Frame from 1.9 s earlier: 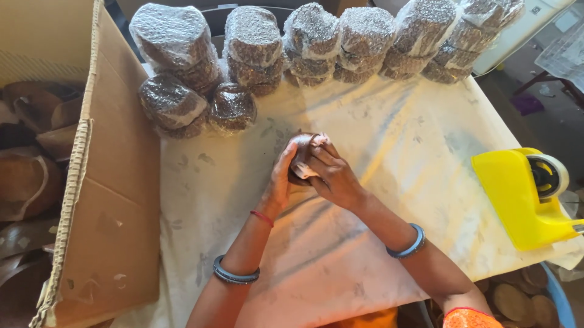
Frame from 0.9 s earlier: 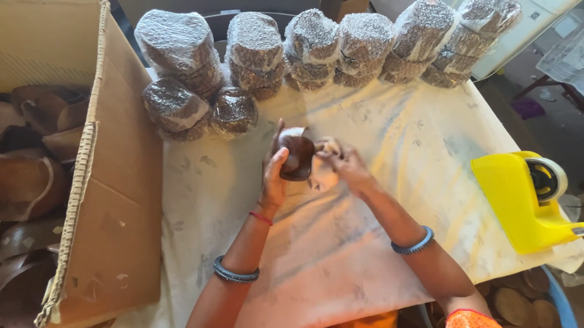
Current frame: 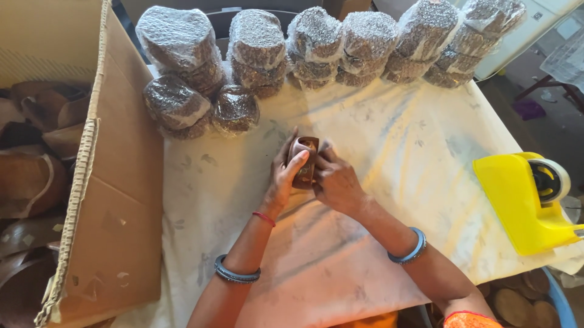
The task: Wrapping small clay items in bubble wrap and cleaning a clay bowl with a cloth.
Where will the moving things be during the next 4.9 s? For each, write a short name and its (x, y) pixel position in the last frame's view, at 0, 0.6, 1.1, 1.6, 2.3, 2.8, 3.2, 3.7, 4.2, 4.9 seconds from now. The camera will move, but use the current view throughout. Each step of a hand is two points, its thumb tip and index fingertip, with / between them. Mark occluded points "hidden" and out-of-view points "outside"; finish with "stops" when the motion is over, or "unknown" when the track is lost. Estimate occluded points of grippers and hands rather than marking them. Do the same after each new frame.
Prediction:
small dark brown notched bowl: (305, 162) (298, 158) (319, 172) (303, 161) (305, 156) (292, 152) (291, 153) (316, 156) (306, 165) (306, 163)
pale pink cloth: (326, 147) (317, 182) (332, 148) (334, 142) (320, 187) (304, 180) (305, 174) (336, 175) (331, 141) (322, 172)
left hand: (302, 151)/(297, 128) (292, 148)/(289, 126) (319, 165)/(316, 134) (287, 146)/(305, 137) (307, 160)/(298, 125) (290, 148)/(286, 122) (282, 144)/(281, 120) (313, 160)/(307, 128) (297, 148)/(311, 142) (297, 152)/(308, 143)
right hand: (316, 181)/(305, 169) (319, 177)/(309, 171) (331, 159)/(329, 143) (329, 156)/(328, 143) (317, 187)/(303, 175) (313, 189)/(298, 169) (319, 185)/(299, 175) (329, 156)/(328, 150) (326, 169)/(316, 160) (323, 173)/(313, 147)

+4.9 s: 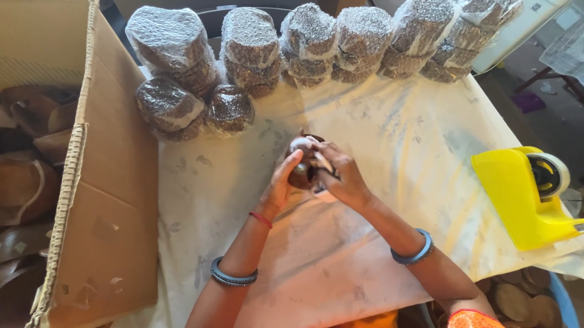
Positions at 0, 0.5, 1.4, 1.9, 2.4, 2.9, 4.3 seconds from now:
small dark brown notched bowl: (304, 161) (300, 163) (296, 158) (312, 175) (300, 163) (303, 159) (305, 165)
pale pink cloth: (320, 170) (311, 170) (328, 165) (330, 146) (326, 147) (314, 176) (333, 157)
left hand: (294, 151)/(305, 141) (290, 148)/(307, 144) (288, 149)/(291, 129) (317, 165)/(316, 139) (286, 146)/(307, 145) (298, 155)/(302, 135) (288, 147)/(306, 137)
right hand: (321, 172)/(310, 145) (311, 185)/(303, 155) (334, 165)/(323, 155) (331, 156)/(323, 138) (326, 159)/(319, 148) (319, 179)/(304, 166) (334, 150)/(328, 136)

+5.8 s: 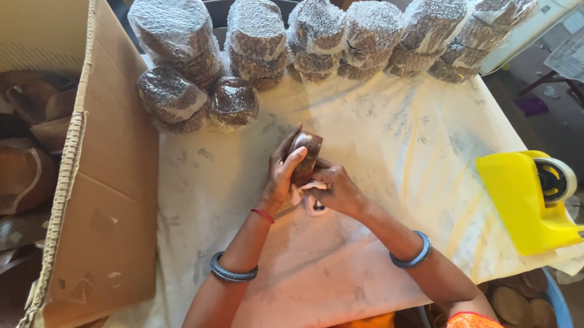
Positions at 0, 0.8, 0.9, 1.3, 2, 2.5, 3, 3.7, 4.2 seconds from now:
small dark brown notched bowl: (306, 157) (308, 161) (306, 160) (305, 161) (295, 152) (289, 149) (294, 150) (299, 151) (294, 151)
pale pink cloth: (310, 196) (320, 184) (318, 187) (315, 192) (325, 182) (300, 183) (302, 184) (311, 181) (305, 165)
left hand: (301, 150)/(300, 125) (300, 146)/(315, 141) (301, 146)/(316, 140) (298, 145)/(317, 143) (290, 142)/(295, 126) (276, 137)/(289, 133) (281, 139)/(294, 134) (284, 138)/(302, 131) (272, 137)/(295, 130)
right hand: (308, 189)/(301, 179) (316, 171)/(311, 160) (313, 175)/(309, 164) (310, 191)/(302, 179) (328, 170)/(319, 162) (302, 196)/(287, 179) (299, 191)/(292, 178) (307, 177)/(312, 172) (309, 184)/(301, 158)

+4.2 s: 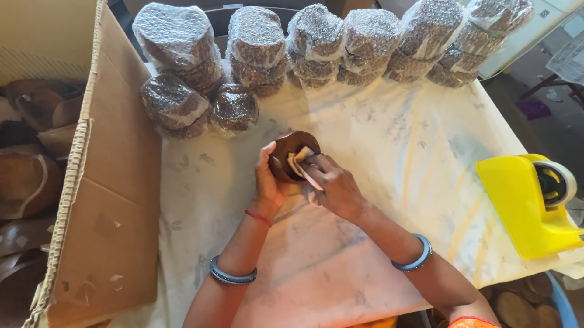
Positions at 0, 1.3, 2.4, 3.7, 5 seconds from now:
small dark brown notched bowl: (294, 157) (303, 166) (298, 163) (304, 166) (304, 166)
pale pink cloth: (304, 170) (313, 186) (304, 186) (314, 187) (314, 190)
left hand: (272, 144)/(294, 136) (292, 156)/(303, 136) (280, 145)/(303, 144) (299, 154)/(309, 141) (297, 153)/(307, 138)
right hand: (308, 189)/(300, 163) (311, 184)/(302, 175) (307, 189)/(297, 168) (317, 173)/(311, 158) (319, 173)/(312, 162)

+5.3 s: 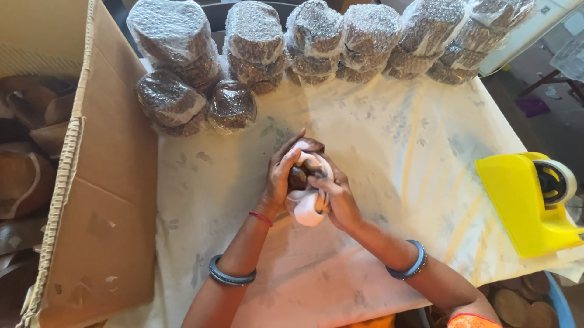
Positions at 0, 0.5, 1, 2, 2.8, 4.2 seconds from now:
small dark brown notched bowl: (305, 161) (308, 168) (297, 162) (355, 145) (348, 150) (348, 150)
pale pink cloth: (309, 191) (308, 204) (347, 203) (371, 204) stops
left hand: (297, 148)/(306, 132) (301, 153)/(311, 138) (279, 142)/(299, 134) (341, 183)/(339, 164) (333, 191)/(334, 184) (330, 186)/(333, 179)
right hand: (315, 177)/(309, 153) (308, 198)/(300, 179) (346, 192)/(343, 179) (368, 144)/(370, 139) (393, 198)/(401, 175) outside/(470, 327)

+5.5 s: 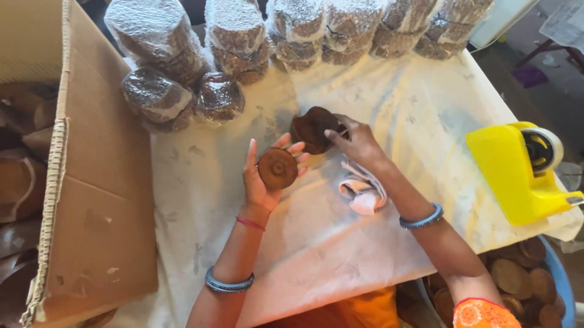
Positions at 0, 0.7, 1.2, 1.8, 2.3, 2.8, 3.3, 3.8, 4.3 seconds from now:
small dark brown notched bowl: (315, 130) (270, 144) stops
pale pink cloth: (363, 189) (362, 211) (322, 142) (320, 151) (332, 141) (336, 144) (331, 152) (336, 141) (339, 146)
round brown lid: (277, 169) (322, 179) (321, 151) (314, 142) (321, 143) (323, 144) (315, 143) (325, 146) (320, 137)
left hand: (251, 141)/(288, 135) (300, 147)/(328, 146) (300, 122)/(322, 114) (297, 119)/(325, 113) (306, 118)/(332, 113) (313, 122)/(332, 118) (299, 120)/(324, 113) (315, 123)/(332, 126) (304, 121)/(323, 126)
right hand: (327, 134)/(336, 117) (362, 217)/(352, 190) (328, 149)/(320, 127) (328, 155)/(317, 134) (331, 147)/(327, 128) (333, 150)/(329, 131) (329, 161)/(321, 144) (330, 147)/(328, 124) (332, 144)/(340, 130)

